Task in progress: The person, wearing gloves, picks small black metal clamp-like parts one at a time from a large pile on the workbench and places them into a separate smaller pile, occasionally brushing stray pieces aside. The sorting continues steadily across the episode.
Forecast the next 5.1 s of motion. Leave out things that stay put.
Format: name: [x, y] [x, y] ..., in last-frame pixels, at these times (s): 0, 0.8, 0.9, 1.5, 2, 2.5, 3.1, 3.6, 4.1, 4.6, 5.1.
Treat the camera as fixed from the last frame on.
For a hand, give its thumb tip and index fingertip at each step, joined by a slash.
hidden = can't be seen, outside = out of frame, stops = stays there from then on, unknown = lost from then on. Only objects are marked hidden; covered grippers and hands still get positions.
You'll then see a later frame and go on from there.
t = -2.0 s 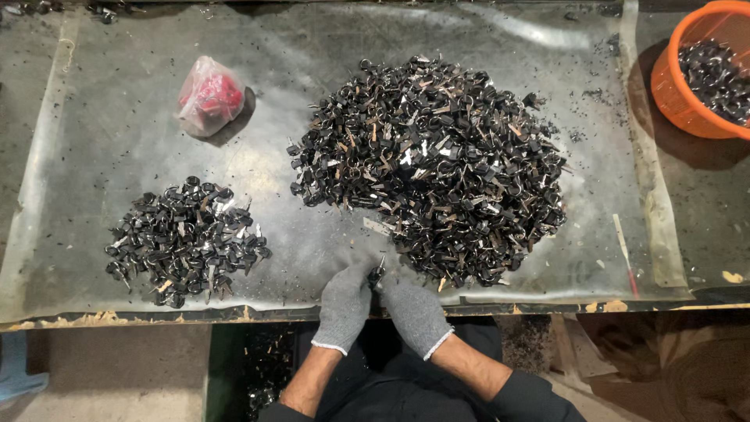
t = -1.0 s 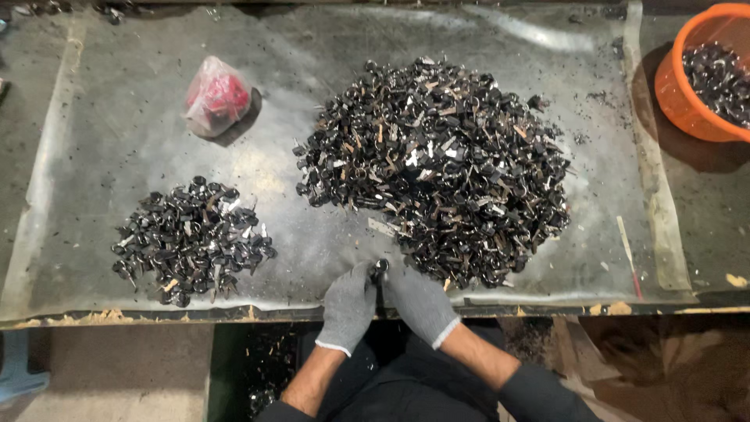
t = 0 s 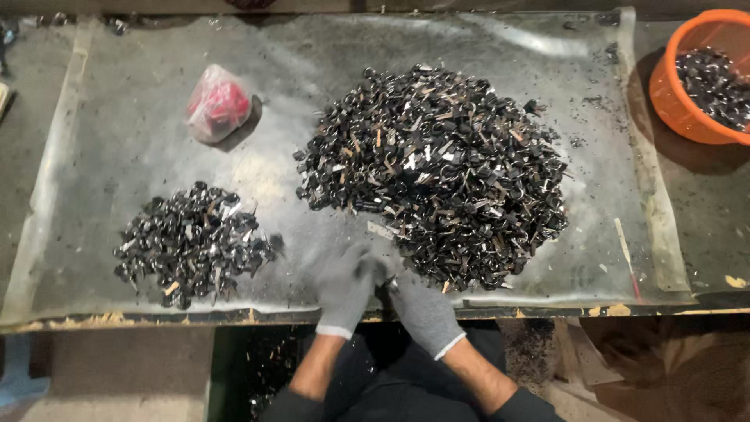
black-headed metal part: hidden hidden [388, 252] [381, 262] [380, 263] [382, 268] [381, 267] [385, 280] [377, 276] hidden hidden
left hand: [366, 261]/[365, 249] [383, 262]/[389, 244] [389, 264]/[389, 247] [371, 283]/[375, 272] [372, 284]/[377, 275] [370, 284]/[375, 275] [369, 289]/[378, 267] [371, 289]/[364, 288] [372, 293]/[366, 293] [381, 276]/[380, 267] [373, 285]/[371, 278]
right hand: [395, 299]/[403, 261] [394, 303]/[400, 293] [398, 304]/[399, 288] [390, 282]/[400, 267] [395, 283]/[398, 260] [392, 285]/[397, 249] [392, 288]/[399, 259] [384, 296]/[391, 280] [381, 300]/[389, 287] [394, 294]/[395, 283] [393, 289]/[396, 271]

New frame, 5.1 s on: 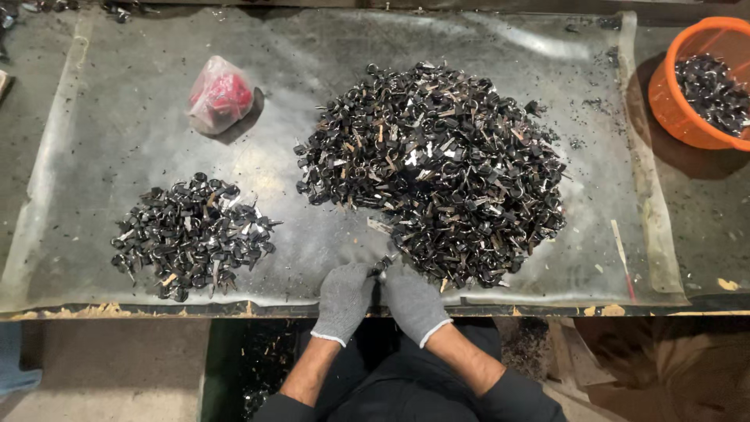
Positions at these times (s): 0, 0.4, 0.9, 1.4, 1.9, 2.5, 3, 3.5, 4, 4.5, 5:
black-headed metal part: [382, 265] [382, 265] [384, 267] [384, 261] [385, 259] [380, 254] [381, 273] [380, 269] [278, 230] stops
left hand: [372, 279]/[370, 273] [371, 278]/[368, 275] [368, 282]/[371, 274] [369, 282]/[372, 278] [370, 284]/[374, 273] [365, 284]/[372, 263] [369, 285]/[365, 285] [368, 279]/[363, 283] [381, 232]/[385, 218] [369, 278]/[366, 257] [367, 280]/[368, 272]
right hand: [391, 284]/[395, 266] [398, 279]/[402, 275] [392, 288]/[396, 283] [394, 279]/[401, 256] [388, 282]/[390, 267] [383, 290]/[386, 276] [394, 290]/[392, 277] [387, 287]/[395, 250] [388, 295]/[396, 269] [389, 293]/[395, 278] [390, 282]/[393, 276]

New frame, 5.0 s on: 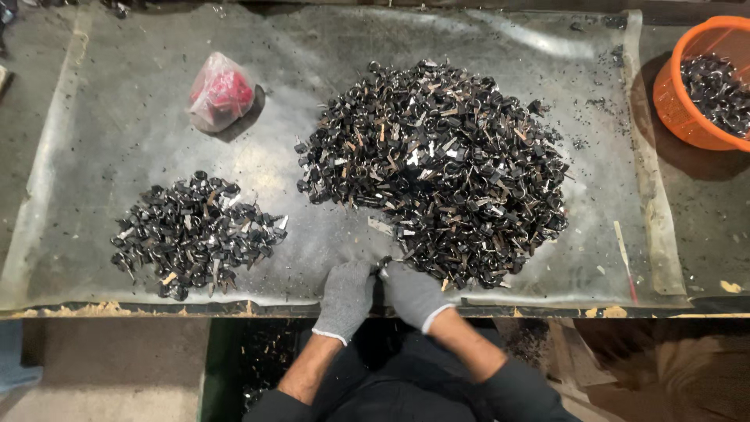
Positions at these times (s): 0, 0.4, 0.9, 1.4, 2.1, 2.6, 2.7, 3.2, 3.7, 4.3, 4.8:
left hand: [368, 281]/[369, 272] [368, 280]/[373, 271] [364, 281]/[371, 261] [364, 284]/[376, 266] [370, 285]/[366, 287] [372, 282]/[367, 284] [375, 287]/[368, 288] [384, 272]/[396, 258] [371, 276]/[374, 267] stops
right hand: [390, 282]/[394, 276] [397, 283]/[398, 279] [382, 286]/[388, 274] [387, 283]/[385, 260] [386, 296]/[390, 290] [390, 281]/[397, 265] [391, 285]/[398, 271] [377, 314]/[381, 294] [383, 283]/[393, 271] [394, 281]/[394, 274] [390, 291]/[393, 275]

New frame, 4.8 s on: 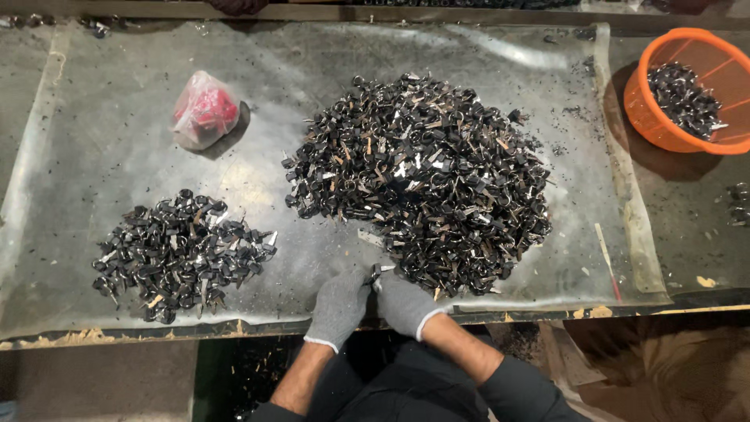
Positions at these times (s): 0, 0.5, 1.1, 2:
right hand: [383, 302]/[386, 286] [388, 287]/[390, 280] [378, 298]/[383, 296] [381, 303]/[390, 272]

